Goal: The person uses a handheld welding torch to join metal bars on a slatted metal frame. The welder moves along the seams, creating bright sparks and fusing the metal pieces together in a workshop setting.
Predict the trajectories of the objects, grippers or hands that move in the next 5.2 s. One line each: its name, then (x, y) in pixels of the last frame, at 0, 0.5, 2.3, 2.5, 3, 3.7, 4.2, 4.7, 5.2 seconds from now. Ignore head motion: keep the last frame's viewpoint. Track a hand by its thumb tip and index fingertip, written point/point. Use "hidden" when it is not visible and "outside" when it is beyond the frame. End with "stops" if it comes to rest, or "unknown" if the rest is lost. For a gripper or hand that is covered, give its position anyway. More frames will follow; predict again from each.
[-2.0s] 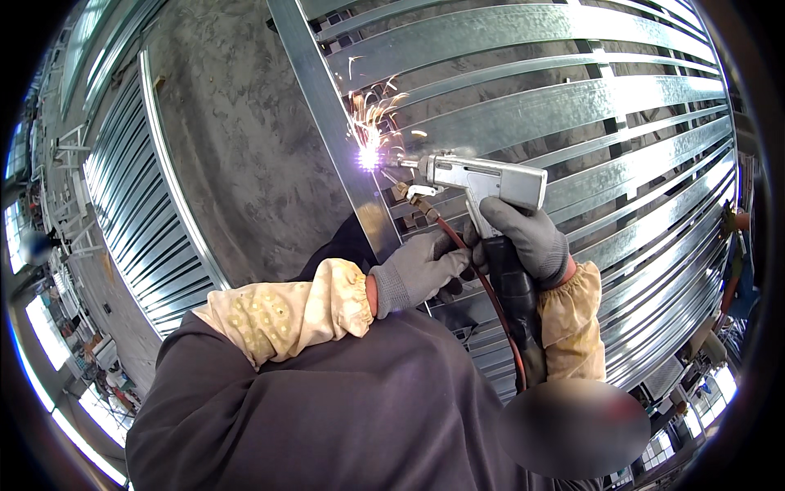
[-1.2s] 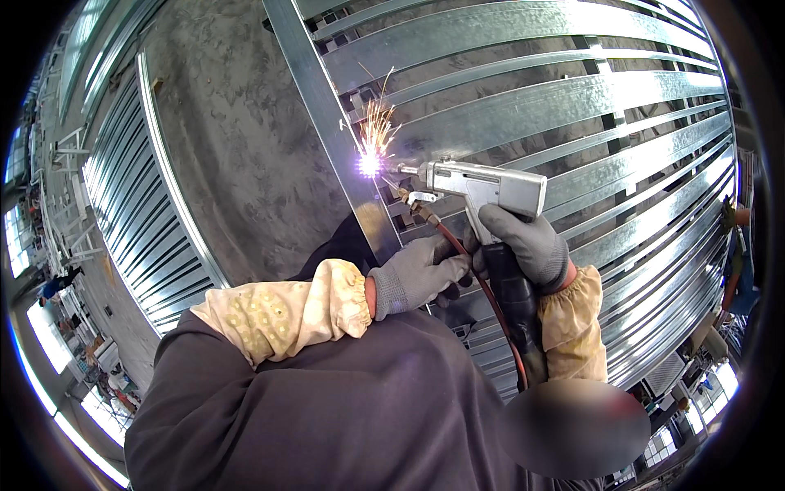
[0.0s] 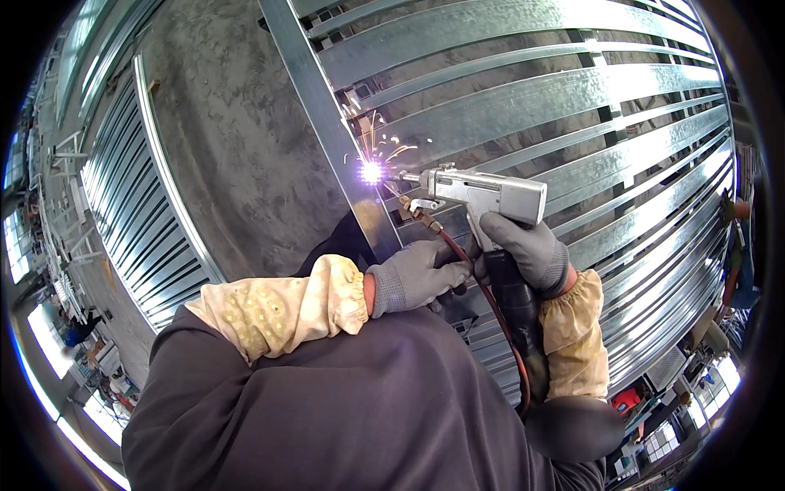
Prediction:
silver handheld welding torch with black cable: (488, 200) (491, 207) (503, 246) (503, 244) (501, 241) (502, 248) (504, 255) (527, 266) (517, 273)
left hand: (464, 270)/(466, 271) (465, 277)/(467, 277) (448, 302)/(444, 263) (449, 302)/(446, 262) (446, 300)/(445, 264) (445, 302)/(447, 267) (400, 275)/(407, 265) (344, 178)/(338, 168) (349, 170)/(333, 165)
right hand: (488, 216)/(473, 229) (490, 221)/(473, 227) (507, 256)/(487, 260) (505, 256)/(487, 261) (500, 258)/(483, 252) (502, 261)/(485, 273) (503, 268)/(486, 277) (526, 282)/(507, 281) (519, 286)/(498, 292)

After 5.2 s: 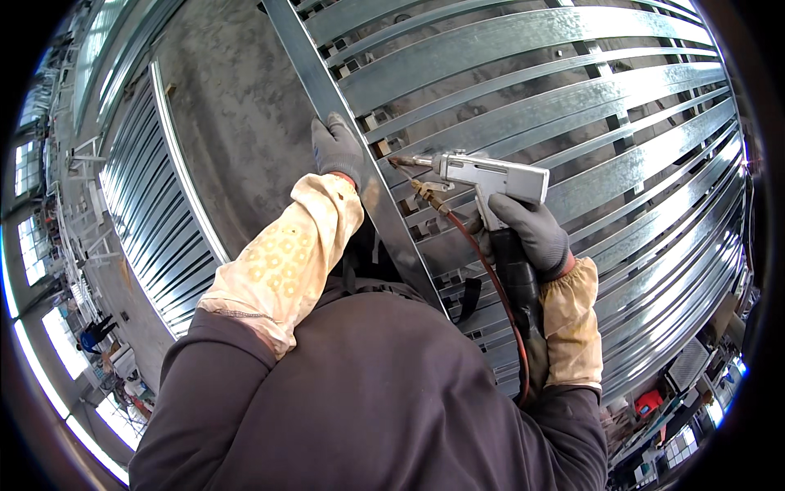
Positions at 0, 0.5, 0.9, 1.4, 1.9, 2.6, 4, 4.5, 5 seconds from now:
silver handheld welding torch with black cable: (495, 183) (484, 179) (485, 181) (488, 187) (490, 194) (494, 201) (499, 219) (500, 224) (504, 229)
right hand: (498, 194)/(479, 210) (487, 190)/(472, 205) (487, 193)/(473, 209) (489, 198)/(475, 214) (490, 205)/(478, 219) (494, 213)/(481, 231) (498, 234)/(485, 244) (501, 239)/(485, 245) (503, 244)/(488, 249)

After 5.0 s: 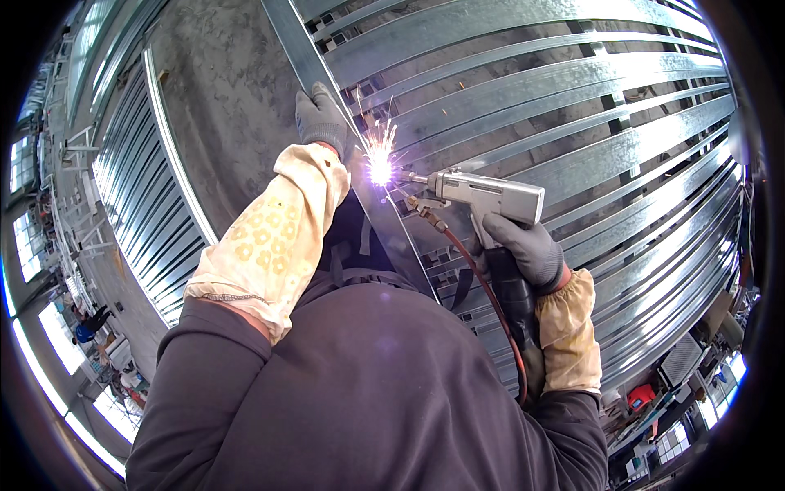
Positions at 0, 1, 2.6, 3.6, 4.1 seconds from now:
silver handheld welding torch with black cable: (491, 201) (675, 357) hidden (513, 234) (504, 224)
left hand: (317, 83)/(305, 91) (322, 78)/(318, 89) (396, 252)/(387, 230) (424, 270)/(432, 254) (424, 274)/(436, 260)
right hand: (490, 216)/(475, 223) (664, 396)/(636, 369) unknown

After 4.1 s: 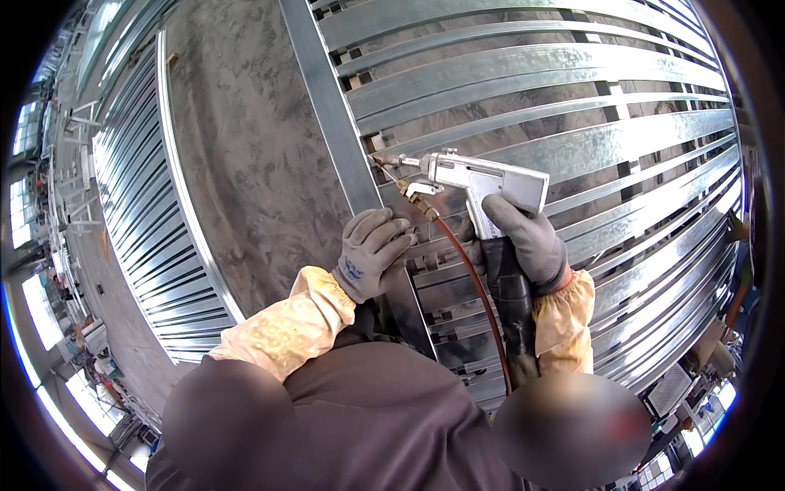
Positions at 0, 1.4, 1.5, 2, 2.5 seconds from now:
silver handheld welding torch with black cable: (491, 185) (489, 191) (489, 192) (490, 197) (500, 222)
left hand: (398, 257)/(412, 238) (400, 257)/(410, 237) (401, 257)/(410, 237) (397, 255)/(411, 236) (416, 274)/(417, 231)
right hand: (490, 200)/(473, 198) (489, 202)/(473, 229) (488, 203)/(473, 230) (491, 208)/(473, 229) (500, 236)/(484, 241)

